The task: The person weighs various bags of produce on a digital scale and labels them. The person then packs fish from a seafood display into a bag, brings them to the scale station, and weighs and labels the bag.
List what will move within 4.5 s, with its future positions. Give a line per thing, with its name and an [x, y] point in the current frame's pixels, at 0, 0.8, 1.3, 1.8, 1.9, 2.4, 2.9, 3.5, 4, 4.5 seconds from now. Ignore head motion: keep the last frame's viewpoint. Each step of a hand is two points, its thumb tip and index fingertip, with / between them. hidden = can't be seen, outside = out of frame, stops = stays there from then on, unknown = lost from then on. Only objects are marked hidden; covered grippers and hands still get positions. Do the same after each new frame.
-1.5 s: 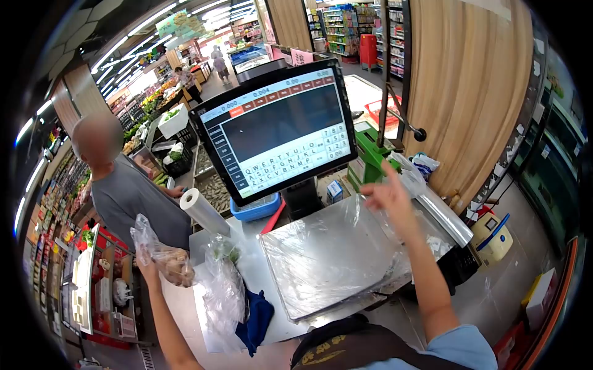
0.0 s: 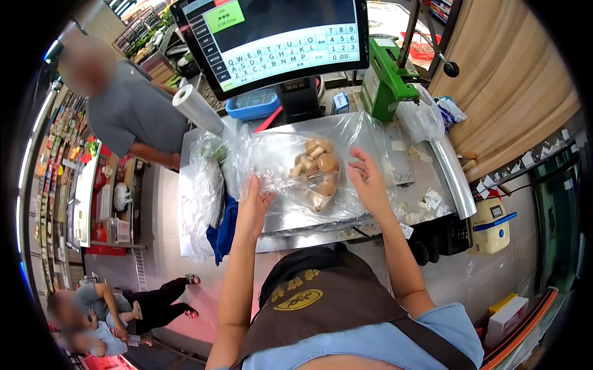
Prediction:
clear bag of brown mushrooms: [308, 172] [309, 173] [309, 173] [309, 173] [309, 173] [309, 173] [310, 170] [292, 175] [199, 204] [213, 208]
white price label: hidden hidden hidden hidden hidden hidden [379, 234] [328, 165] [267, 198] [217, 225]
left hand: [253, 176]/[259, 170] [280, 207]/[252, 191] [268, 220]/[243, 203] [264, 195]/[229, 175] [267, 189]/[233, 165] [251, 174]/[241, 162] [250, 173]/[242, 166] [242, 185]/[244, 186] [171, 172]/[175, 170] [183, 229]/[187, 221]
right hand: [348, 171]/[353, 151] [296, 100]/[295, 72] [226, 60]/[222, 34] [407, 201]/[419, 182] [392, 224]/[402, 202] [377, 225]/[385, 210] [391, 236]/[394, 234] [318, 166]/[331, 145] [264, 194]/[257, 173] [215, 147]/[221, 126]

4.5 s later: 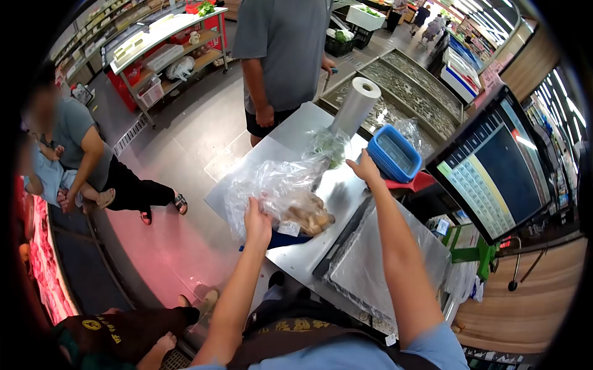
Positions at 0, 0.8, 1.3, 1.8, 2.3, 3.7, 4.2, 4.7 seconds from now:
clear bag of brown mushrooms: [298, 209] [328, 189] [334, 189] stops
clear bag of green pea pods: [328, 146] [357, 91] [439, 277] [417, 282] [434, 297] [443, 303] [433, 293] [435, 298]
white price label: [289, 228] [340, 191] [346, 194] stops
white price label: hidden hidden hidden hidden hidden hidden [391, 335] [398, 268]
left hand: [252, 197]/[261, 192] [306, 158]/[310, 155] [311, 199]/[289, 184] [379, 254]/[382, 238] [349, 268]/[353, 256] [394, 276]/[407, 245] [360, 281]/[374, 280] [356, 287]/[367, 287]
right hand: [346, 161]/[364, 149] [426, 56]/[406, 54] [479, 234]/[466, 226] [383, 310]/[385, 301] [485, 246]/[501, 236] [388, 327]/[405, 321] [395, 340]/[397, 339] [397, 275]/[405, 262]

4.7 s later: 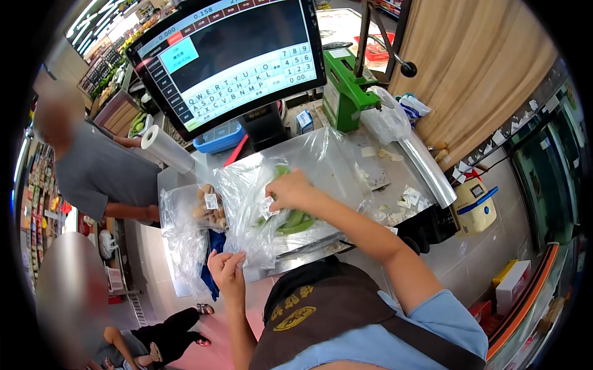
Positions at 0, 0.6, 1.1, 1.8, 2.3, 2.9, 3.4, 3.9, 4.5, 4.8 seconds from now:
clear bag of green pea pods: [281, 208] [212, 231] [195, 192] [352, 232] hidden hidden hidden hidden hidden hidden
large clear plastic bag: [386, 118] [385, 116] [412, 137] [465, 290] [526, 277] [544, 237] [558, 163] [540, 116] [487, 52] [463, 36]
left hand: [238, 261]/[241, 255] [154, 232]/[152, 227] [146, 209]/[145, 203] [459, 288]/[477, 251] [525, 262]/[525, 260] [541, 231]/[542, 227] [548, 161]/[544, 158] [527, 114]/[527, 117] [487, 49]/[483, 46] [459, 31]/[456, 30]
right hand: [271, 213]/[271, 195] [392, 129]/[407, 125] [448, 149]/[447, 146] [462, 290]/[464, 271] [527, 291]/[532, 282] [544, 256]/[543, 252] [564, 162]/[564, 156] [551, 118]/[546, 111] [489, 51]/[486, 51] [464, 32]/[460, 32]

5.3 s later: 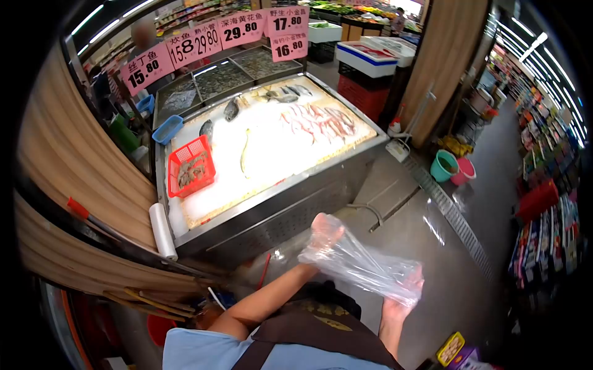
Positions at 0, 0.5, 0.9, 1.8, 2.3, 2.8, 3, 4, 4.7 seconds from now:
large clear plastic bag: [363, 263] [328, 155] [330, 126] [288, 101] [287, 100] [267, 96] [265, 102] [272, 99] [280, 90]
silver pomfret with yellow fins: [270, 95] [270, 95] [270, 95] [270, 95] [270, 95] [260, 103] [260, 110] [270, 101] [283, 97]
silver pomfret with yellow fins: hidden [272, 93] [272, 93] [272, 93] [272, 93] [270, 99] [269, 104] [275, 100] [289, 90]
left hand: [343, 231]/[322, 213] [301, 156]/[276, 149] [312, 122]/[285, 118] [281, 94]/[280, 97] [286, 95]/[284, 98] [264, 97]/[254, 100] [262, 98]/[252, 103] [273, 91]/[269, 97] [269, 87]/[258, 89]
right hand: [423, 282]/[421, 265] [366, 139]/[365, 135] [352, 111]/[347, 110] [288, 97]/[288, 95] [288, 99]/[288, 99] [268, 92]/[270, 89] [265, 102]/[270, 102] [272, 92]/[273, 96] [287, 84]/[277, 87]

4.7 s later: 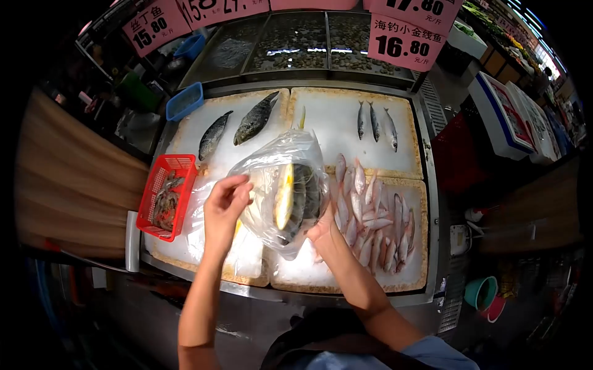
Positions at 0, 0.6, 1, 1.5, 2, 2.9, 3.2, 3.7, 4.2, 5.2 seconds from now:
large clear plastic bag: [285, 192] [160, 369] outside outside [102, 365] [65, 292] [56, 256] [51, 218] [69, 172] [82, 100]
silver pomfret with yellow fins: [289, 203] outside outside outside hidden hidden hidden hidden hidden [78, 106]
silver pomfret with yellow fins: [311, 194] [184, 369] hidden hidden hidden hidden hidden hidden hidden hidden
left hand: [248, 193]/[239, 171] outside/[142, 369] outside outside outside [68, 298]/[67, 297] [60, 262]/[58, 260] [62, 223]/[62, 216] [68, 177]/[70, 174] [76, 89]/[81, 87]
right hand: [318, 173]/[293, 169] [175, 362]/[162, 355] [133, 366]/outside outside [108, 354]/[104, 349] [55, 276]/[56, 275] [48, 247]/[48, 243] [41, 216]/[41, 213] [63, 188]/[66, 178] [86, 98]/[87, 98]

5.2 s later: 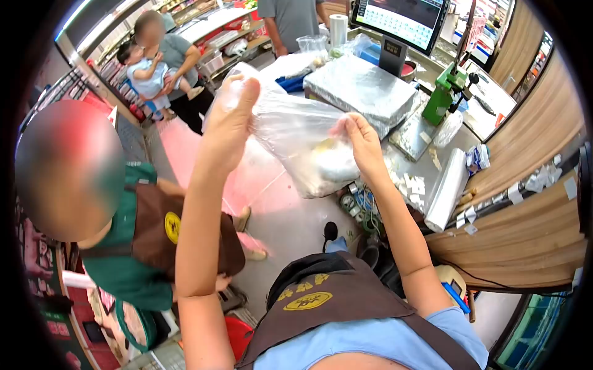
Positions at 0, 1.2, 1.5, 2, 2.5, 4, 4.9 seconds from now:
large clear plastic bag: [306, 141] [328, 63] [328, 55] [324, 63] [323, 61] [331, 74] [332, 74]
silver pomfret with yellow fins: [332, 162] hidden hidden hidden hidden [351, 39] [351, 39]
left hand: [254, 76]/[258, 79] [292, 68]/[296, 71] [309, 61]/[311, 50] [294, 50]/[295, 50] [295, 51]/[292, 52] [282, 54]/[292, 63] [280, 54]/[290, 64]
right hand: [349, 119]/[337, 123] [333, 74]/[341, 64] [315, 65]/[327, 49] [315, 81]/[319, 68] [323, 72]/[324, 72] [368, 27]/[373, 19] [373, 9]/outside

